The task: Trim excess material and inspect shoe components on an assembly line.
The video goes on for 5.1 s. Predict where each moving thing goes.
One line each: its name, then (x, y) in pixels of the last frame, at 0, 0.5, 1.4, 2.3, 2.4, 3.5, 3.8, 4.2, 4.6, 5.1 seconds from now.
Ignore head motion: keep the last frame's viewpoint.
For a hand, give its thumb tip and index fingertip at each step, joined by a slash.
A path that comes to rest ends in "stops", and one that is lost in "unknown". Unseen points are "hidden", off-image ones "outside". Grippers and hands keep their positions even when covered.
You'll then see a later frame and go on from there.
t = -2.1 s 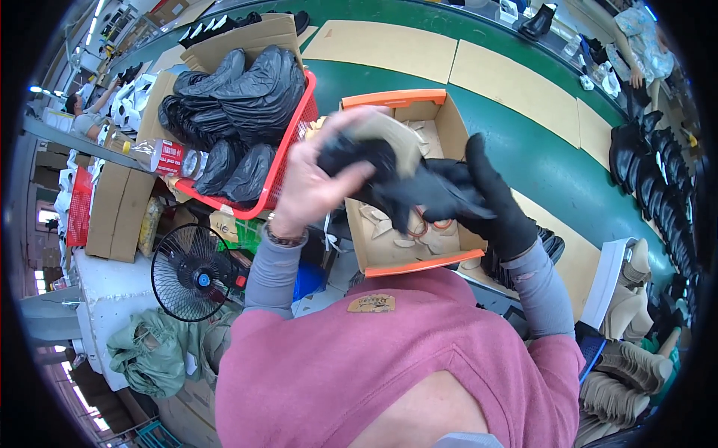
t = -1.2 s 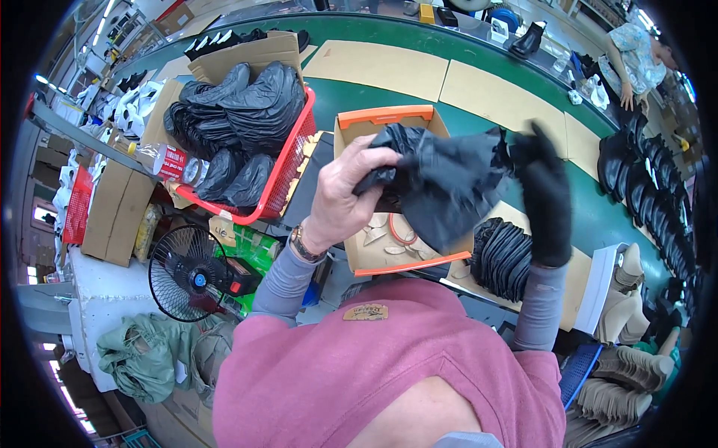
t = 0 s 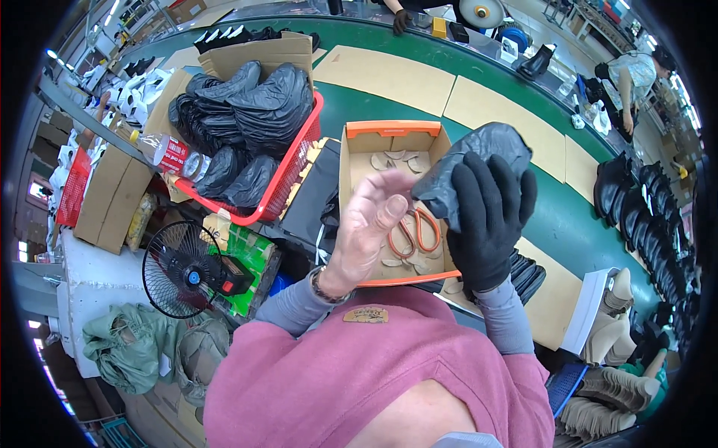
shoe insert in black plastic cover: (471, 168) (440, 165) (371, 163) (245, 172) (251, 180) stops
shoe insert in black plastic cover: hidden hidden hidden hidden hidden hidden (524, 291) (524, 292) (535, 287) (563, 272)
left hand: (399, 199)/(402, 170) (383, 186)/(377, 166) (333, 169)/(331, 183) (228, 181)/(223, 199) (238, 188)/(227, 200) (254, 169)/(226, 145) (411, 222)/(421, 176) (401, 280)/(428, 273) (391, 289)/(415, 271) (417, 284)/(458, 241)
right hand: (453, 199)/(460, 168) (413, 219)/(399, 186) (428, 167)/(427, 130) (442, 170)/(434, 155) (442, 174)/(436, 155) (546, 200)/(550, 182) (544, 283)/(549, 281) (515, 301)/(522, 285) (524, 297)/(543, 287) (567, 293)/(571, 268)

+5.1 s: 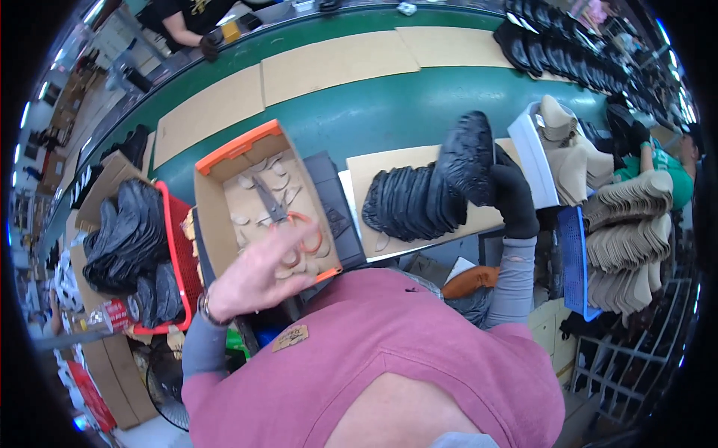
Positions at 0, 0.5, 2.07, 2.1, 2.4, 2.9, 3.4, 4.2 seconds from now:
shoe insert in black plastic cover: (468, 158) (287, 198) (233, 223) (235, 226) (248, 232) (245, 240) (248, 238) (272, 235)
left hand: (309, 286)/(314, 224) (262, 210)/(256, 196) (221, 238)/(200, 217) (222, 237)/(202, 218) (233, 236)/(217, 230) (225, 237)/(216, 241) (221, 231)/(213, 230) (249, 241)/(237, 224)
right hand: (487, 175)/(475, 147) (321, 196)/(327, 146) (259, 202)/(241, 185) (256, 216)/(228, 199) (292, 221)/(262, 217) (291, 192)/(290, 176) (296, 230)/(295, 214) (272, 175)/(273, 171)

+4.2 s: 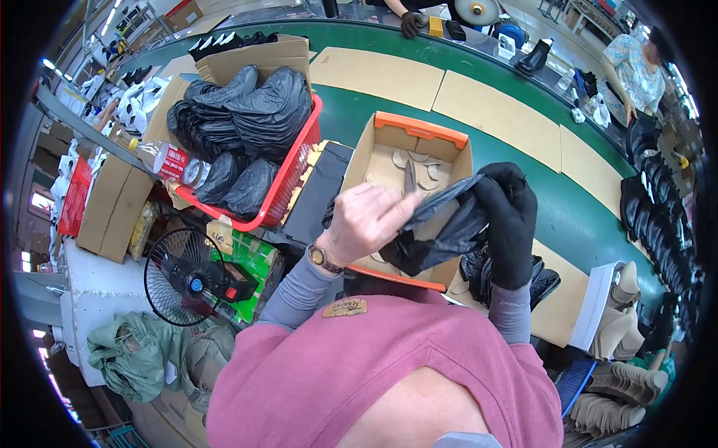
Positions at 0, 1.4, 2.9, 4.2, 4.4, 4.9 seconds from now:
shoe insert in black plastic cover: (438, 227) (408, 220) (385, 213) (407, 225) (403, 226) (399, 229)
orange-handled scissors: (411, 188) (411, 188) (467, 223) (459, 244) (458, 242) (453, 242)
left hand: (403, 215)/(415, 195) (382, 207)/(389, 177) (357, 198)/(363, 178) (389, 208)/(400, 188) (385, 208)/(397, 191) (381, 206)/(394, 189)
right hand: (477, 185)/(476, 181) (414, 218)/(413, 199) (470, 251)/(468, 251) (463, 290)/(462, 261) (457, 282)/(461, 263) (443, 292)/(462, 270)

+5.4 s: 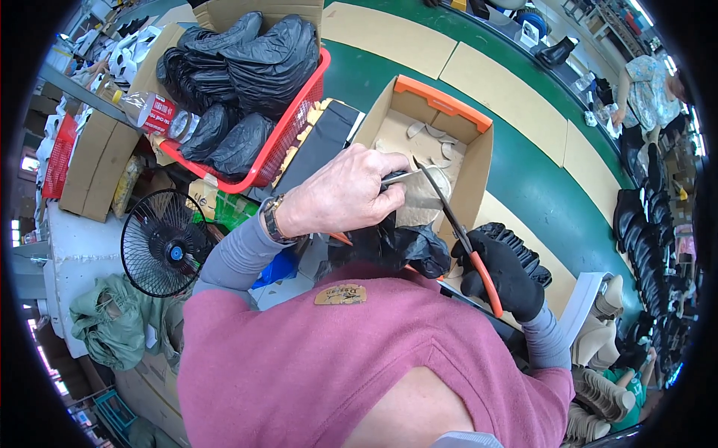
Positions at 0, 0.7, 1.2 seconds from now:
right hand: (451, 288)/(466, 256) (450, 301)/(468, 257) (443, 299)/(461, 277)

